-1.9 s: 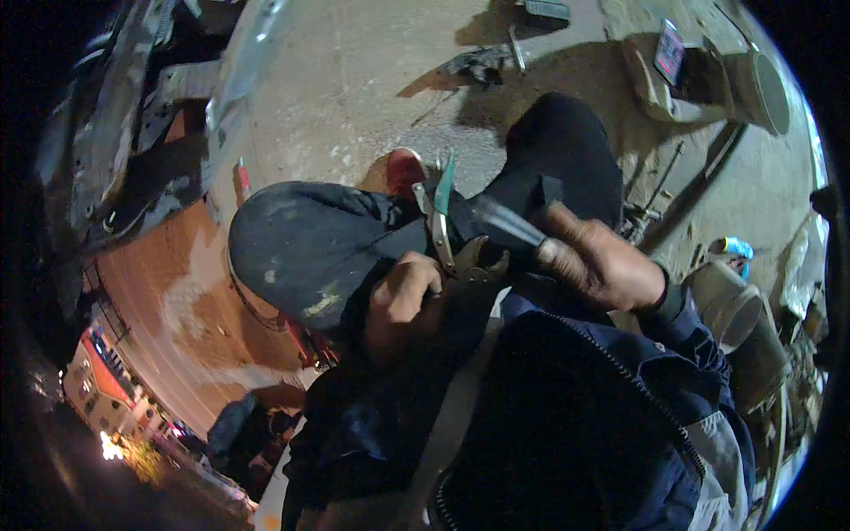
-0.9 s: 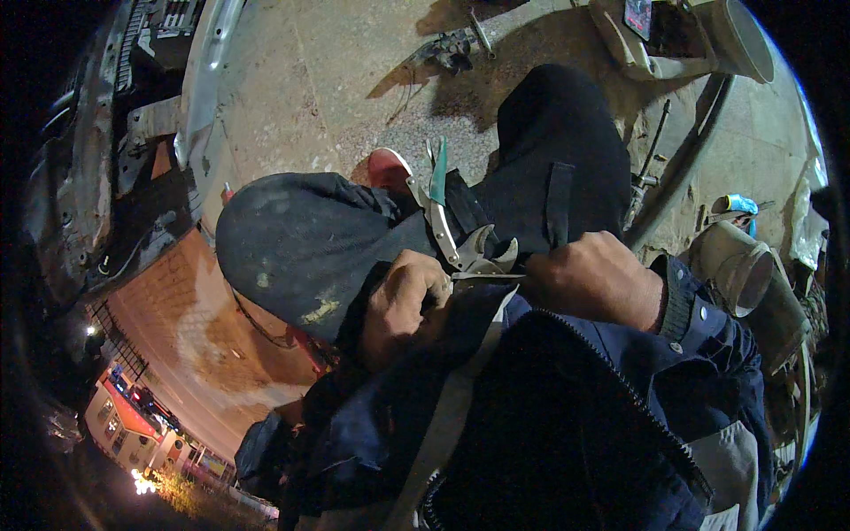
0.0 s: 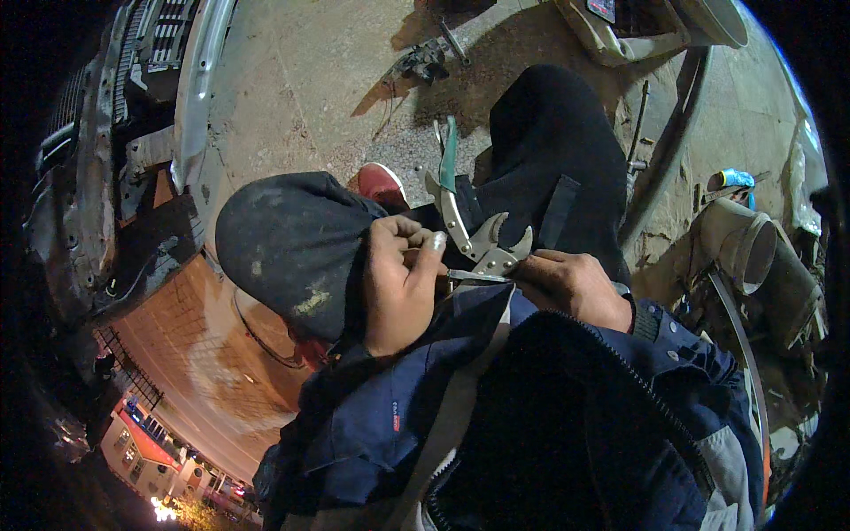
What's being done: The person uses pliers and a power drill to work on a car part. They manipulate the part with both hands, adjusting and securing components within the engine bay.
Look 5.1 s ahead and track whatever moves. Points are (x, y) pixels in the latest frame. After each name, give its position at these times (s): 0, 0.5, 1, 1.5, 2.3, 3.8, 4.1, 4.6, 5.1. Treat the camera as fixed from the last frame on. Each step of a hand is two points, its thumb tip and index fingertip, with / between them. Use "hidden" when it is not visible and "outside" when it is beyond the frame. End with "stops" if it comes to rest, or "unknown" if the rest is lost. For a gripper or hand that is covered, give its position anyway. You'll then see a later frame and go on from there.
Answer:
locking pliers with green handle: (466, 244) (476, 244) (471, 244) (472, 246) (467, 236) (456, 221) (450, 220) (451, 227) (451, 216)
black-handled screwdriver: (525, 281) (536, 286) (541, 283) (552, 272) (546, 265) (568, 164) (516, 192) (514, 206) (523, 193)
left hand: (438, 238)/(419, 228) (469, 215)/(473, 221) (458, 222)/(456, 230) (458, 232)/(450, 232) (456, 218)/(453, 222) (439, 196)/(441, 207) (457, 215)/(461, 213) (459, 225)/(453, 218) (466, 225)/(452, 199)
right hand: (524, 289)/(514, 272) (523, 290)/(525, 276) (525, 286)/(545, 285) (542, 272)/(562, 284) (536, 270)/(561, 273) (546, 167)/(550, 183) (499, 201)/(499, 210) (496, 217)/(501, 224) (502, 200)/(498, 209)

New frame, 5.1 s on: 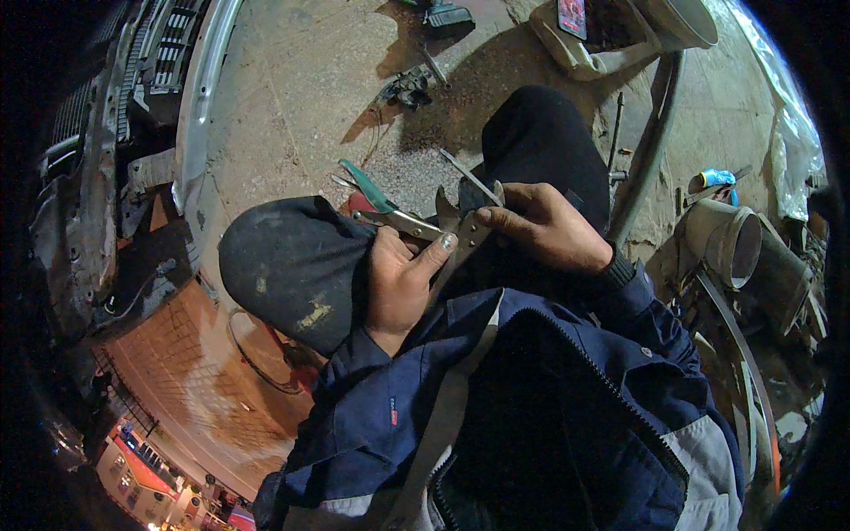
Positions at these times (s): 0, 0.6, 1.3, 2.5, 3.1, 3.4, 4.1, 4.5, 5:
locking pliers with green handle: (436, 231) (445, 231) (441, 222) (460, 236) (424, 193) (429, 179) (472, 143) (464, 149) (422, 149)
black-handled screwdriver: (502, 206) (589, 158) (553, 188) (633, 171) (473, 171) (497, 152) (492, 127) (478, 140) (459, 157)
left hand: (450, 240)/(437, 216) (441, 231)/(434, 237) (449, 222)/(443, 237) (444, 226)/(440, 232) (386, 183)/(401, 180) (384, 169)/(419, 181) (480, 137)/(464, 137) (477, 153)/(448, 142) (438, 136)/(398, 131)
right hand: (482, 213)/(480, 223) (664, 91)/(596, 154) (579, 142)/(518, 189) (686, 136)/(619, 183) (459, 173)/(453, 181) (474, 153)/(472, 175) (491, 137)/(467, 167) (458, 143)/(446, 173) (453, 156)/(443, 191)

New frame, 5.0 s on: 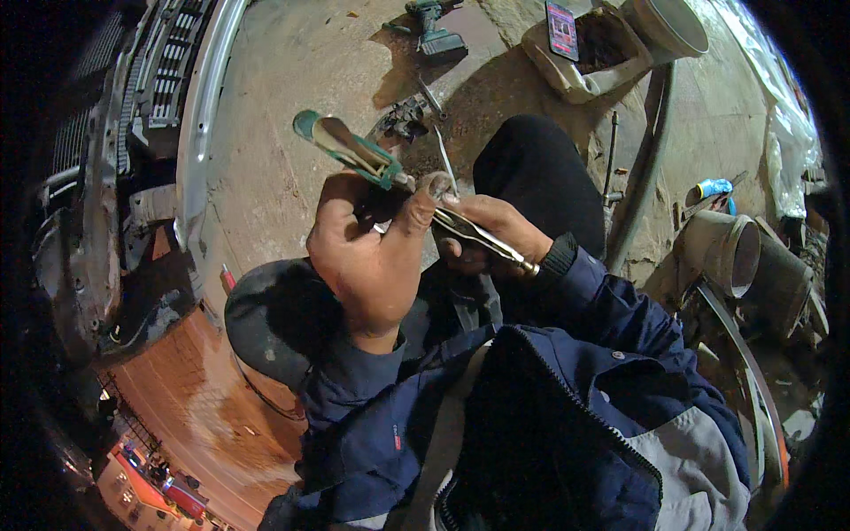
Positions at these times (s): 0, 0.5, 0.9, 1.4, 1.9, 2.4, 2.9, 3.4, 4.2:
locking pliers with green handle: (418, 192) (402, 223) (387, 241) (388, 241) (370, 228) (367, 227) (368, 218) (369, 211) (386, 246)
black-handled screwdriver: (456, 196) (446, 209) (434, 214) (430, 221) (444, 212) (441, 213) (439, 213) (438, 210) (439, 224)
left hand: (432, 185)/(393, 180) (409, 203)/(356, 196) (386, 218)/(335, 220) (403, 236)/(334, 216) (295, 245)/(309, 197) (359, 233)/(320, 196) (323, 222)/(314, 201) (315, 220)/(300, 204) (398, 369)/(378, 279)
right hand: (449, 195)/(440, 230) (425, 209)/(420, 246) (412, 214)/(400, 250) (412, 245)/(391, 249) (421, 221)/(399, 250) (420, 219)/(400, 247) (415, 215)/(406, 249) (417, 211)/(409, 243) (415, 236)/(402, 258)

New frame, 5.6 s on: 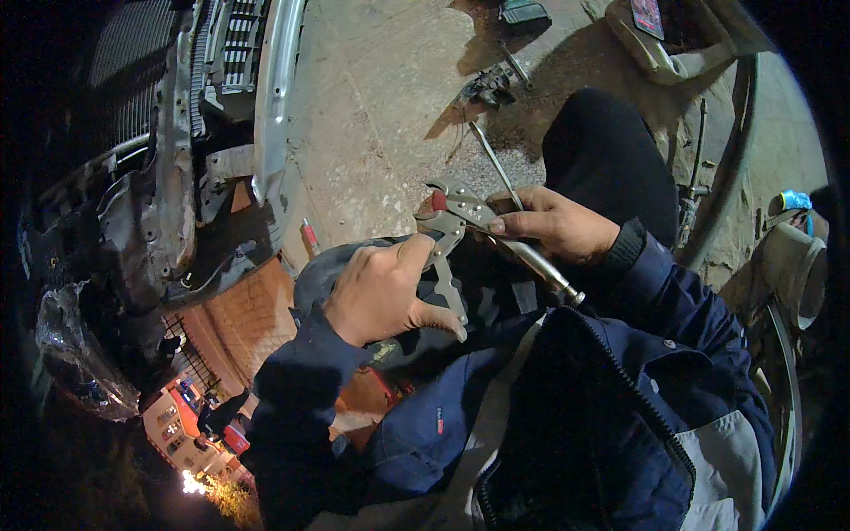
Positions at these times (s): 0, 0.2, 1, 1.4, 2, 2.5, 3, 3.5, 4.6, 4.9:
locking pliers with green handle: (462, 228) (462, 220) (440, 159) (449, 132) (423, 105) (344, 123) (347, 125) (373, 108) (407, 127) (396, 130)
black-handled screwdriver: (519, 208) (521, 189) (514, 185) (473, 130) (474, 78) (465, 135) (472, 147) (452, 166) (594, 146) (529, 164)
left hand: (464, 326)/(427, 245) (456, 304)/(433, 241) (411, 233)/(435, 194) (444, 193)/(450, 182) (431, 167)/(420, 150) (370, 174)/(357, 147) (366, 196)/(356, 152) (369, 182)/(349, 138) (387, 159)/(380, 174) (382, 167)/(373, 168)
right hand: (491, 227)/(477, 231) (498, 196)/(488, 219) (472, 258)/(471, 181) (473, 169)/(463, 160) (471, 126)/(443, 113) (411, 178)/(404, 159) (416, 174)/(408, 163) (418, 208)/(416, 193) (588, 108)/(570, 132) (571, 239)/(537, 194)

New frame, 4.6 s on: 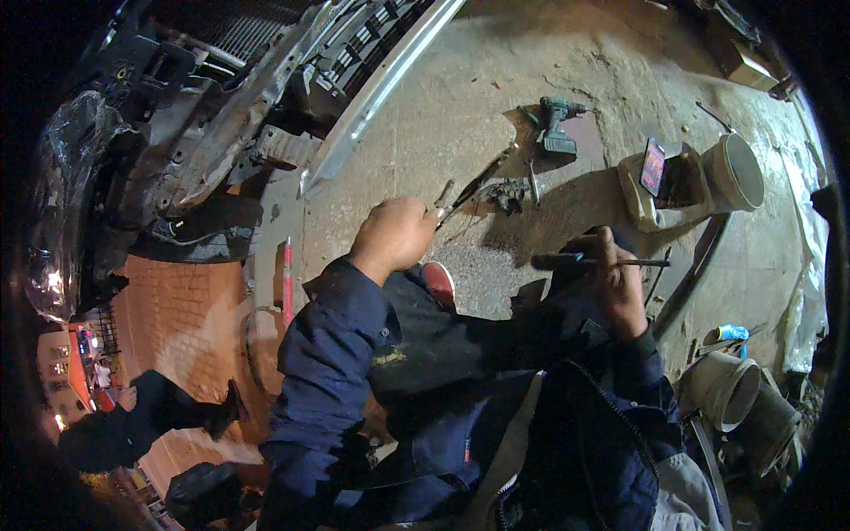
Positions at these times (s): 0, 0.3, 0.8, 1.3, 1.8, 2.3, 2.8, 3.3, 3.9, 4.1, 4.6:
locking pliers with green handle: (458, 199) (446, 198) (448, 224) (451, 208) (450, 205) (455, 204) (457, 210) (476, 203) (477, 211) (474, 199) (470, 209)
black-handled screwdriver: (591, 262) (553, 259) (503, 218) (677, 217) (653, 227) (529, 158) (473, 168) (590, 158) (505, 205) (508, 197) (502, 202)
left hand: (433, 217)/(415, 227) (423, 221)/(409, 219) (413, 241)/(403, 237) (413, 236)/(414, 231) (412, 234)/(413, 231) (427, 218)/(408, 216) (430, 228)/(423, 219) (433, 230)/(437, 213) (426, 234)/(440, 209) (422, 227)/(429, 211) (461, 248)/(432, 221)
right hand: (599, 234)/(575, 248) (570, 316)/(549, 283) (529, 268)/(529, 250) (546, 254)/(547, 244) (537, 249)/(521, 224) (514, 188)/(511, 174) (468, 202)/(471, 205) (561, 178)/(556, 174) (505, 228)/(496, 233) (510, 216)/(496, 225) (495, 224)/(482, 230)

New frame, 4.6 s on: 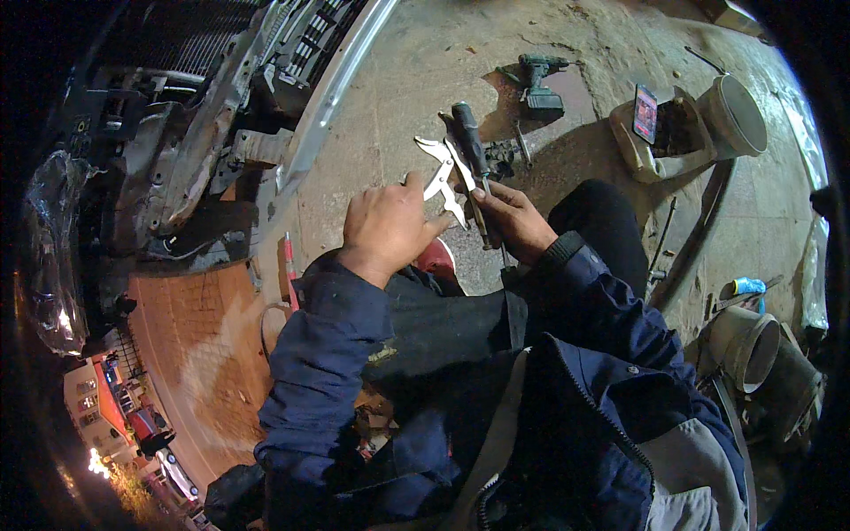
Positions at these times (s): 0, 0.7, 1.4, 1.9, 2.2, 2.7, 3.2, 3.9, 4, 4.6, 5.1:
locking pliers with green handle: (448, 178) (449, 174) (450, 179) (449, 162) (444, 155) (435, 141) (428, 138) (422, 132) stops
black-handled screwdriver: (481, 166) (481, 167) (486, 167) (497, 169) (497, 178) (496, 183) (499, 176) (486, 181) (489, 175) (491, 182) (483, 179)
left hand: (442, 219)/(409, 196) (439, 213)/(413, 198) (445, 221)/(407, 202) (450, 208)/(410, 192) (447, 200)/(406, 188) (440, 190)/(397, 183) (436, 185)/(391, 180) (430, 182)/(382, 180) stops
right hand: (476, 190)/(465, 198) (472, 199)/(464, 204) (480, 205)/(469, 206) (485, 208)/(474, 211) (482, 222)/(472, 222) (483, 222)/(479, 231) (486, 201)/(478, 212) (485, 196)/(475, 217) (480, 203)/(473, 218) (478, 205)/(472, 210) (477, 209)/(466, 212)

